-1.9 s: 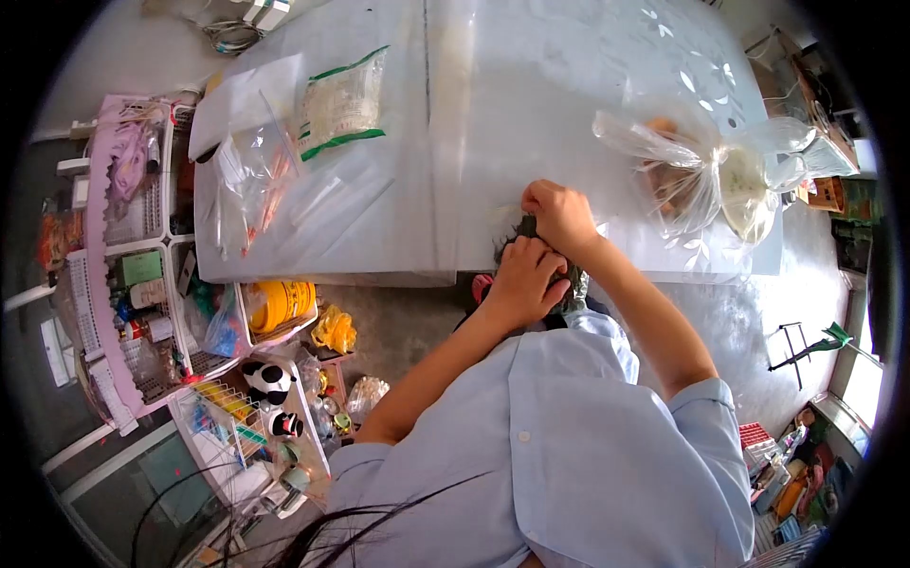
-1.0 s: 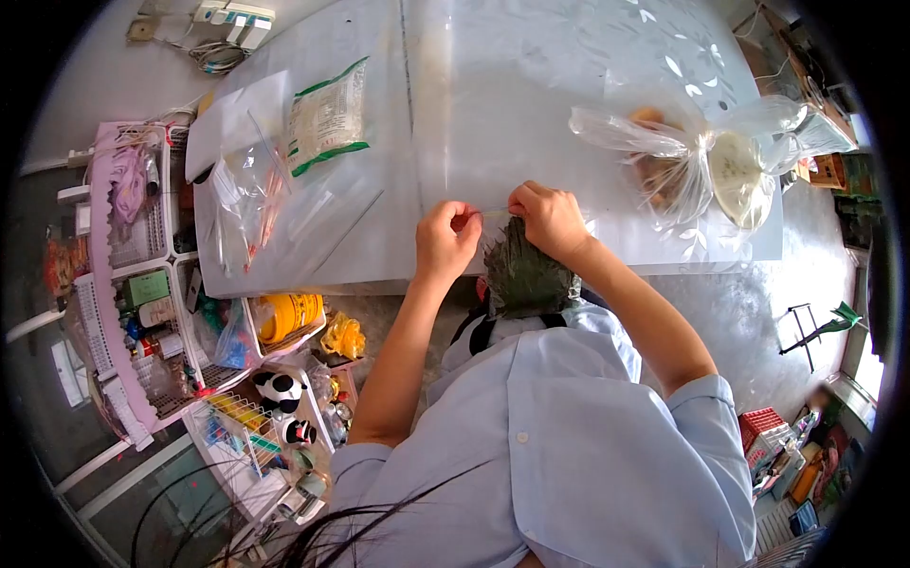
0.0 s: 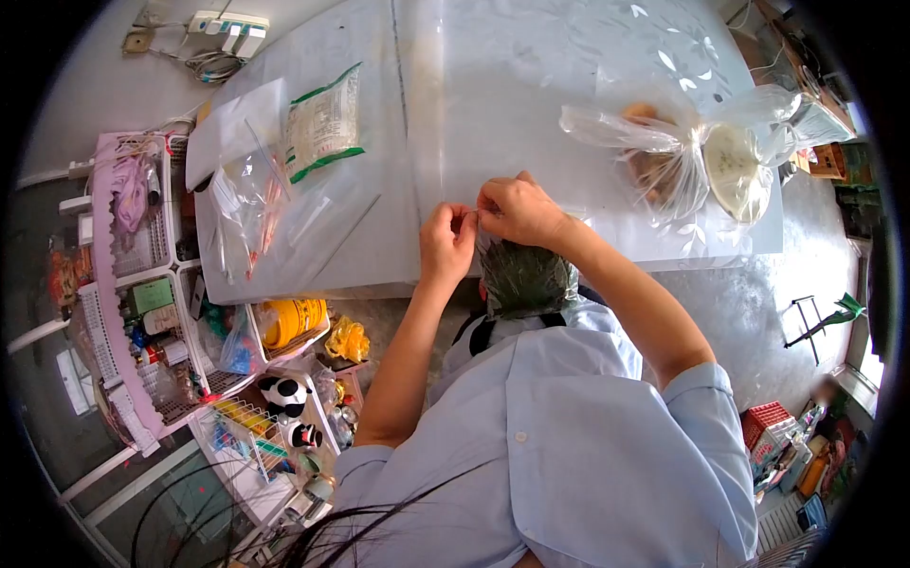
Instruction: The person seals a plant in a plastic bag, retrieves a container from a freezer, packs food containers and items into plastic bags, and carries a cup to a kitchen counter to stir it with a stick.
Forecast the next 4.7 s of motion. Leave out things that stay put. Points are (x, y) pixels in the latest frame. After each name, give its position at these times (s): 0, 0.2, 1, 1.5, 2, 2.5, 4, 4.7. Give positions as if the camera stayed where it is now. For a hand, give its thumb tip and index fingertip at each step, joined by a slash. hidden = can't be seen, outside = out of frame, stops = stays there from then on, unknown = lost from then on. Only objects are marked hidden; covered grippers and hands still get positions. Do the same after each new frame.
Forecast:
left hand: (474, 213)/(466, 213) (473, 213)/(466, 215) (496, 213)/(490, 207) (509, 212)/(504, 210) (512, 214)/(506, 213) (517, 219)/(510, 220) (524, 239)/(521, 242) (524, 242)/(519, 239)
right hand: (485, 214)/(488, 210) (498, 215)/(500, 210) (528, 211)/(529, 207) (544, 210)/(543, 205) (542, 215)/(543, 209) (533, 233)/(535, 228) (540, 248)/(541, 247) (538, 245)/(541, 243)

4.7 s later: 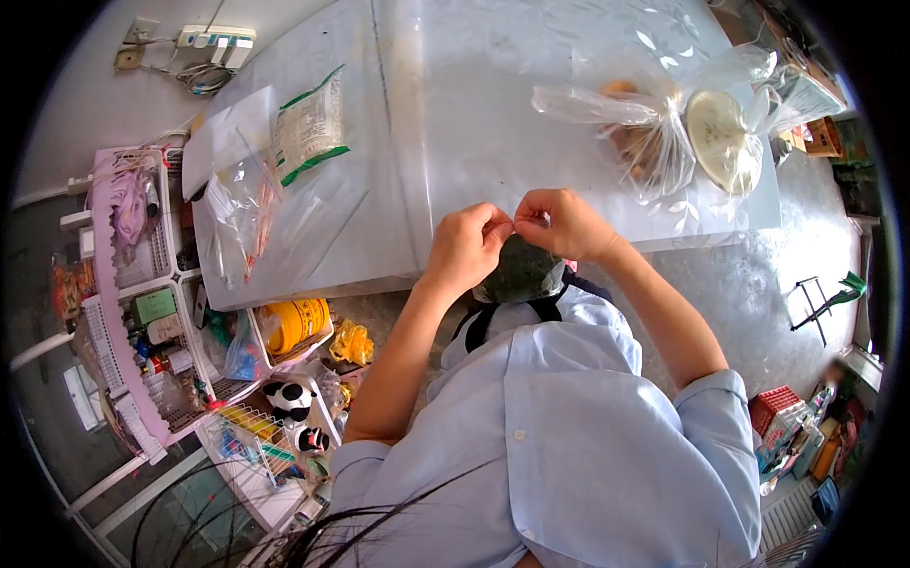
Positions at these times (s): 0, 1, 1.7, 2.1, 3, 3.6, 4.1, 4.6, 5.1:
clear plastic bag of green leaves: (518, 267) (521, 264) (518, 264) (529, 267) (516, 336) (590, 276) (559, 136) (499, 79) (531, 87)
grey chest freezer lid: (556, 114) (556, 114) (556, 114) (556, 114) (575, 99) (617, 122) (656, 78) (701, 41) (709, 46)
left hand: (507, 226)/(503, 223) (504, 218)/(499, 222) (494, 215)/(487, 220) (509, 259)/(505, 231) (493, 306)/(505, 301) (560, 254)/(559, 237) (512, 142)/(504, 131) (481, 90)/(474, 84) (520, 93)/(501, 80)
right hand: (522, 227)/(526, 226) (534, 229)/(538, 214) (540, 221)/(524, 228) (570, 215)/(543, 223) (632, 229)/(621, 234) (635, 221)/(628, 224) (693, 214)/(642, 198) (723, 293)/(669, 211) (720, 332)/(668, 216)

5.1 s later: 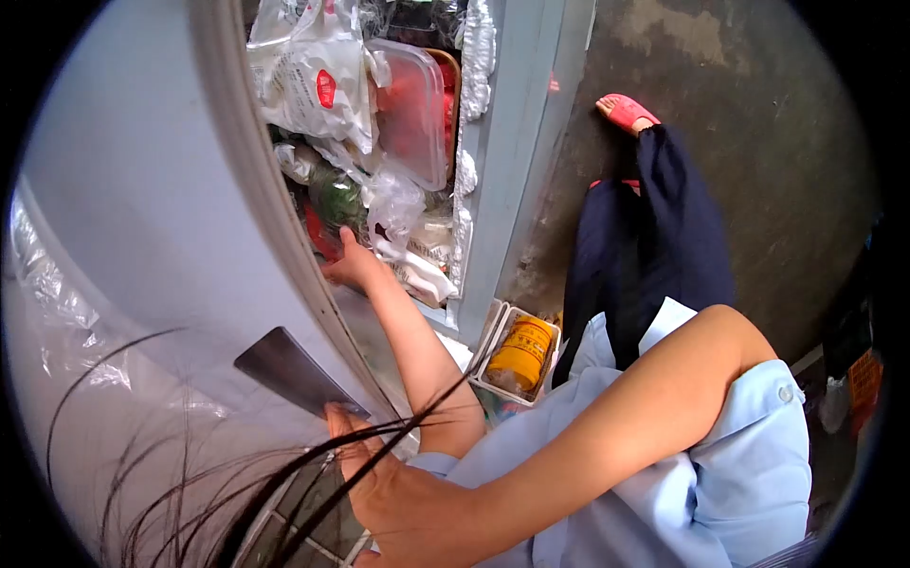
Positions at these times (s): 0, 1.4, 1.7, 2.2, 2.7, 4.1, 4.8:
grey chest freezer lid: (149, 234) (282, 179) (293, 167) (300, 165) (295, 198) (325, 210) (325, 210)
brown tray of watermelon chunks: (418, 114) (417, 117) (423, 124) (468, 226) (513, 277) (426, 373) (403, 339)
clear plastic tray lid: (408, 112) (400, 114) (410, 122) (475, 248) (520, 309) (445, 375) (403, 337)
left hand: (335, 230)/(327, 230) (387, 177)/(398, 160) (385, 180)/(392, 161) (448, 300)/(444, 258) (463, 347)/(457, 313) (434, 397)/(443, 395) (407, 355)/(391, 345)
right hand: (366, 554)/(343, 420) (349, 531)/(354, 400) (350, 521)/(358, 396) (342, 515)/(362, 390) (348, 504)/(376, 379) (438, 362)/(449, 326) (392, 302)/(424, 294)

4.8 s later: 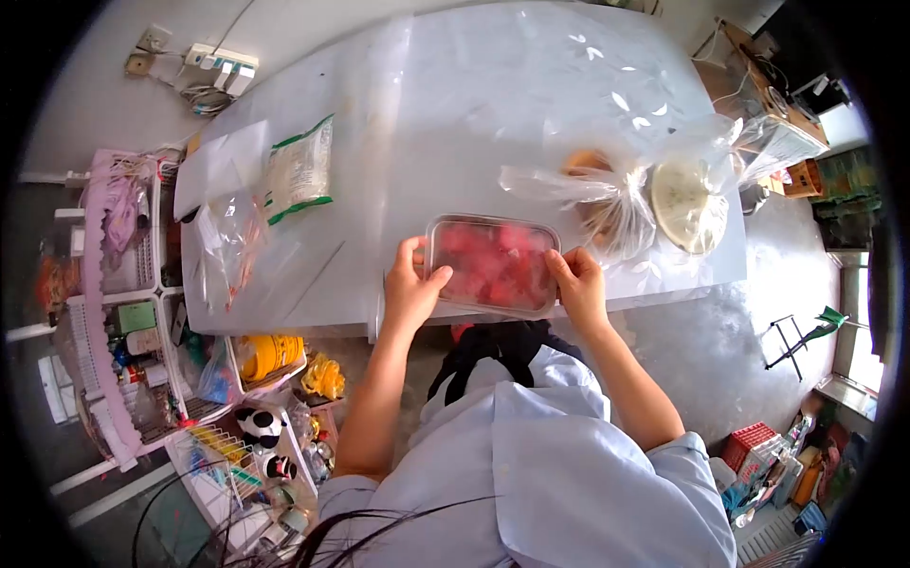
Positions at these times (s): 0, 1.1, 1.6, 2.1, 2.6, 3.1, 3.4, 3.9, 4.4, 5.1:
clear plastic tray lid: (492, 263) (496, 278) (536, 361) (514, 367) (486, 324) (482, 318) (488, 314) (490, 272) (493, 270) (497, 266)
left hand: (450, 268)/(427, 243) (430, 260)/(419, 244) (490, 269)/(502, 262) (518, 242)/(529, 239) (526, 239)/(530, 242) (515, 238)/(526, 241) (513, 240)/(526, 239) (425, 248)/(417, 249) (433, 252)/(429, 256) (434, 250)/(431, 259)
right hand: (550, 252)/(557, 273) (563, 272)/(571, 266) (601, 342)/(609, 328) (572, 338)/(572, 321) (546, 322)/(552, 311) (545, 318)/(549, 306) (549, 318)/(553, 309) (552, 253)/(558, 254) (559, 247)/(564, 235) (560, 237)/(560, 232)

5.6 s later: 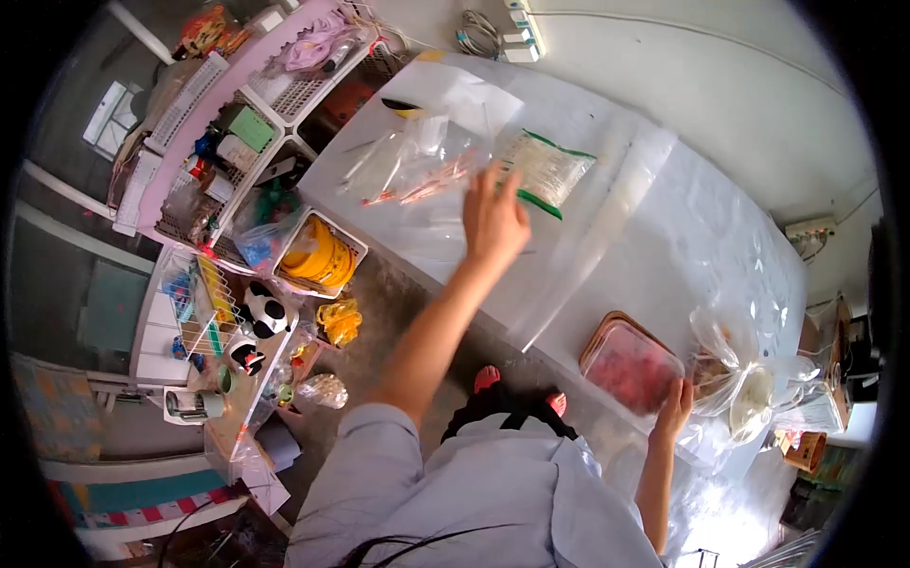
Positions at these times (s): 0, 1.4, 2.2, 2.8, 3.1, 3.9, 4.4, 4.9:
left hand: (517, 208)/(517, 176) (601, 338)/(588, 338) (602, 349)/(593, 354) (599, 345)/(608, 336) (598, 336)/(601, 318) (601, 338)/(608, 320) (644, 382)/(653, 344) (645, 392)/(655, 349)
right hand: (678, 379)/(671, 379) (680, 364)/(682, 362) (687, 377)/(683, 374) (680, 373)/(687, 359) (669, 371)/(675, 351) (672, 380)/(677, 359) (657, 389)/(679, 359) (644, 392)/(669, 359)

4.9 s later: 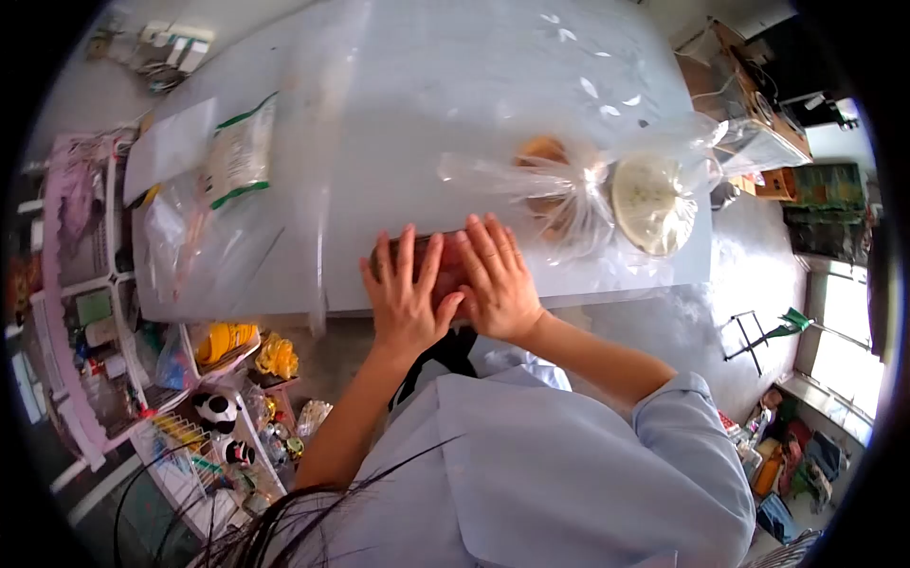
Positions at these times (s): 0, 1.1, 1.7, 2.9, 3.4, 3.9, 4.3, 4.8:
left hand: (462, 291)/(437, 237) (480, 326)/(490, 248) (484, 324)/(498, 250) (398, 352)/(369, 320) (295, 418)/(278, 411) (254, 457)/(247, 454) (211, 419)/(208, 417) (185, 402)/(183, 400)
right hand: (466, 289)/(464, 236) (505, 303)/(507, 312) (502, 273)/(504, 282) (504, 302)/(509, 298) (294, 429)/(287, 433) (215, 443)/(214, 439) (163, 373)/(162, 370) (161, 367)/(159, 360)

